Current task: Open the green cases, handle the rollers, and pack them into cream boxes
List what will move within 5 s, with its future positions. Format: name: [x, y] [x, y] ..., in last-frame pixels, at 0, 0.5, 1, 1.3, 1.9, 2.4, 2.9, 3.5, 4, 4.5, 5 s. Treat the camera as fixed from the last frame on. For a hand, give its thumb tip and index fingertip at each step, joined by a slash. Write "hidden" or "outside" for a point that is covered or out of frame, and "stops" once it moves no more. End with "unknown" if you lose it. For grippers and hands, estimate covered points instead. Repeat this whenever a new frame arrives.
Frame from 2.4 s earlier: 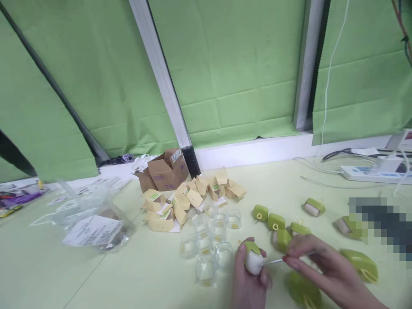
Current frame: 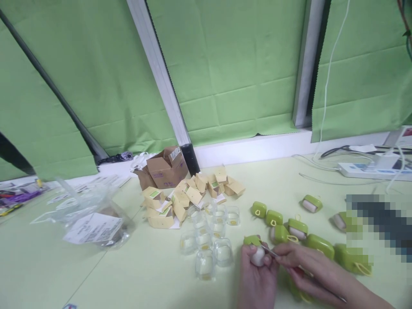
red-handled screwdriver: [291, 266] [289, 269] [288, 251] [375, 207] [287, 223] [261, 227] [260, 231] [278, 241] [276, 261] [268, 242] [278, 234]
green case 1: [252, 243] [256, 245] [256, 230] [252, 225] [270, 229] [256, 242] [251, 241] [249, 254] [251, 274] [237, 245] [260, 232]
white roller 1: [258, 256] [261, 259] [263, 244] [254, 244] [236, 245] [221, 245] [225, 250] stops
yellow loop strap 1: hidden hidden hidden [247, 216] [269, 219] hidden hidden hidden hidden [235, 240] hidden
left hand: [256, 247]/[256, 246] [259, 249]/[260, 248] [274, 239]/[267, 236] [267, 226]/[253, 218] [279, 240]/[260, 218] [226, 243]/[223, 232] [235, 252]/[233, 235] [242, 257]/[249, 248] [256, 273]/[252, 265] [237, 248]/[236, 246] [226, 244]/[230, 231]
right hand: [289, 269]/[278, 272] [292, 270]/[279, 276] [289, 257]/[277, 256] [357, 206]/[357, 211] [268, 237]/[279, 226] [252, 240]/[258, 242] [252, 241]/[257, 240] [258, 243]/[269, 251] [262, 265]/[273, 279] [261, 262]/[267, 255] [272, 245]/[272, 243]

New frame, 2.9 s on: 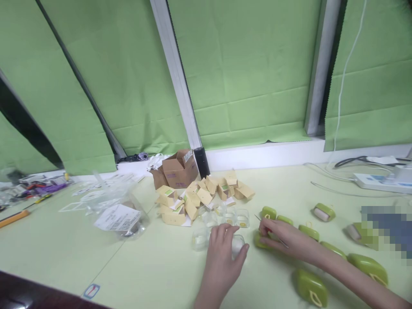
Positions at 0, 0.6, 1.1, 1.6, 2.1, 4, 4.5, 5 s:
red-handled screwdriver: [270, 231] [289, 238] [286, 256] [279, 240] [289, 234] hidden [252, 242] [238, 224]
green case 1: [261, 239] [260, 250] [261, 267] [248, 241] [271, 231] [260, 233] stops
green case 2: [311, 288] [311, 288] [311, 288] [311, 288] [311, 288] [252, 285] [229, 257] [218, 232]
white roller 2: hidden hidden hidden hidden hidden [256, 297] [230, 274] [214, 261]
yellow loop strap 1: hidden hidden hidden [246, 236] hidden [240, 245] stops
yellow loop strap 2: [315, 299] [315, 299] [315, 299] [315, 299] [315, 299] [243, 270] [227, 244] [221, 222]
left hand: [246, 247]/[245, 232] [254, 251]/[259, 245] [266, 268]/[263, 261] [248, 245]/[247, 242] [237, 240]/[240, 230] [261, 300]/[260, 278] [237, 265]/[215, 241] [217, 263]/[215, 244]
right hand: [262, 239]/[268, 239] [269, 239]/[280, 247] [272, 259]/[284, 272] [271, 258]/[277, 251] [282, 244]/[282, 242] unknown

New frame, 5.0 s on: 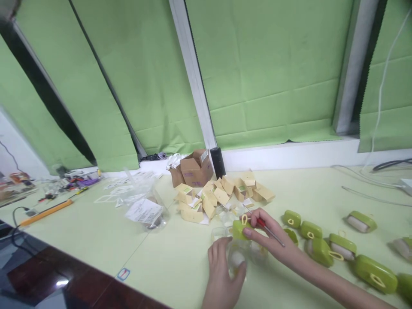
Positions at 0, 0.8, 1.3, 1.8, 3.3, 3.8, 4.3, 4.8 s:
red-handled screwdriver: [261, 224] [263, 235] [296, 245] [298, 212] [296, 280] [287, 272] [296, 232] [308, 197]
green case 2: [241, 230] [244, 248] [284, 250] [306, 263] stops
green case 3: [292, 219] [292, 219] [292, 219] [289, 217] [250, 246] [255, 252] [267, 243] [288, 197]
white roller 2: [237, 259] [229, 255] [223, 252] stops
white roller 3: hidden hidden hidden hidden [258, 260] [264, 270] [273, 259] hidden
yellow loop strap 2: [245, 221] [239, 239] [236, 250] [227, 245] stops
yellow loop strap 3: [291, 221] [291, 221] [291, 221] hidden hidden hidden [262, 234] [273, 223]
left hand: [238, 261]/[235, 242] [245, 247]/[246, 250] [235, 257]/[235, 257] [228, 261]/[221, 244] [245, 247]/[256, 241] [257, 257]/[259, 245] [287, 264]/[248, 224] [271, 218]/[266, 209]
right hand: [247, 230]/[256, 230] [247, 236]/[260, 244] [295, 268]/[294, 258] [290, 216]/[297, 214] [285, 284]/[281, 303] [298, 283]/[274, 277] [284, 246]/[291, 240] [295, 196]/[300, 201]

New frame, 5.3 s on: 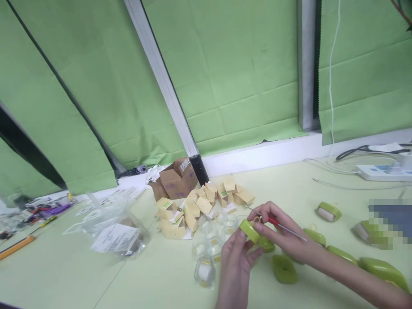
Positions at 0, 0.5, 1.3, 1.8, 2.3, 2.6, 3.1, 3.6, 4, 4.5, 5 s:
red-handled screwdriver: [274, 221] [279, 234] [277, 229] [279, 199] [281, 206] [282, 211] [286, 264] [275, 275] [268, 277] [258, 279] [257, 284]
green case 3: [250, 231] [248, 238] [247, 234] [271, 202] [262, 226] stops
green case 4: [287, 230] [287, 230] [287, 230] [287, 230] [285, 227] [267, 223] [234, 239] [236, 248] [239, 258] [234, 260] [236, 264]
white roller 4: hidden hidden hidden hidden hidden hidden [239, 253] [245, 263] [248, 274] [243, 277] [245, 285]
yellow loop strap 3: [257, 220] hidden hidden [236, 219] hidden hidden hidden [244, 225] stops
yellow loop strap 4: hidden hidden hidden hidden hidden [266, 213] [253, 225] [237, 239] [224, 252] [220, 253] [216, 257]
left hand: [246, 232]/[251, 225] [251, 236]/[251, 230] [255, 231]/[257, 228] [242, 218]/[244, 220] [246, 223]/[246, 215] [272, 238]/[258, 215] [230, 240]/[242, 241] [232, 252]/[247, 251] [242, 263]/[246, 252] [239, 269]/[237, 245] [238, 273]/[246, 263]
right hand: [258, 223]/[267, 227] [257, 230]/[272, 235] [256, 227]/[271, 229] [269, 208]/[275, 203] [280, 225]/[288, 217] [264, 212]/[274, 221] [268, 268]/[277, 282] [262, 279]/[265, 292] [273, 286]/[253, 275] [268, 294]/[250, 285] [274, 301]/[254, 295]

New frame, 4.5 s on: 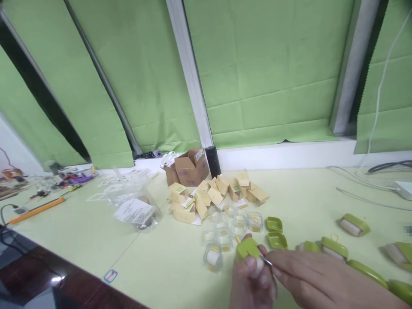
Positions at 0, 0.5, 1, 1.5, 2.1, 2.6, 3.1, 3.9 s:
red-handled screwdriver: [280, 270] [279, 275] [294, 263] [276, 193] [269, 211] [272, 211] [291, 198] [304, 217]
green case 4: [248, 249] [252, 253] [245, 258] [259, 193] [247, 221] [252, 217] [286, 204] hidden
green case 5: [310, 247] [310, 247] [310, 247] [310, 247] [310, 247] [310, 247] [310, 247] [289, 238]
white roller 4: [257, 266] [261, 274] [257, 271] [237, 223] hidden hidden [238, 226] [238, 226]
yellow loop strap 4: [238, 239] [235, 242] [232, 245] [262, 187] hidden hidden [234, 220] [237, 225]
left hand: [255, 258]/[251, 236] [256, 261]/[261, 254] [265, 269]/[236, 224] [246, 232]/[241, 220] [245, 218]/[250, 223] [252, 213]/[257, 215] [236, 221]/[238, 219] [277, 230]/[281, 227]
right hand: [294, 286]/[268, 274] [300, 294]/[272, 285] [290, 274]/[272, 270] [259, 195]/[272, 203] [251, 214]/[254, 216] [253, 208]/[251, 216] [277, 208]/[279, 204] [297, 223]/[298, 226]

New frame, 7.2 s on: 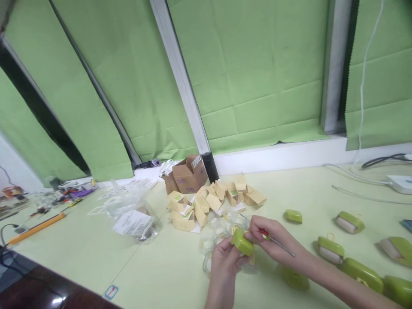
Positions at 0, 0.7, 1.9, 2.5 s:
red-handled screwdriver: [265, 233] [271, 229] [295, 209] [306, 234]
green case 5: [243, 242] [244, 237] [292, 221] hidden
green case with roller: [330, 250] [330, 250] [330, 250] [282, 245]
yellow loop strap 5: hidden hidden [224, 234] [227, 248]
left hand: [245, 240]/[248, 239] [246, 235]/[247, 233] [224, 234]/[227, 233] [264, 237]/[293, 245]
right hand: [249, 232]/[265, 241] [251, 224]/[268, 236] [292, 216]/[301, 214] [289, 248]/[304, 243]

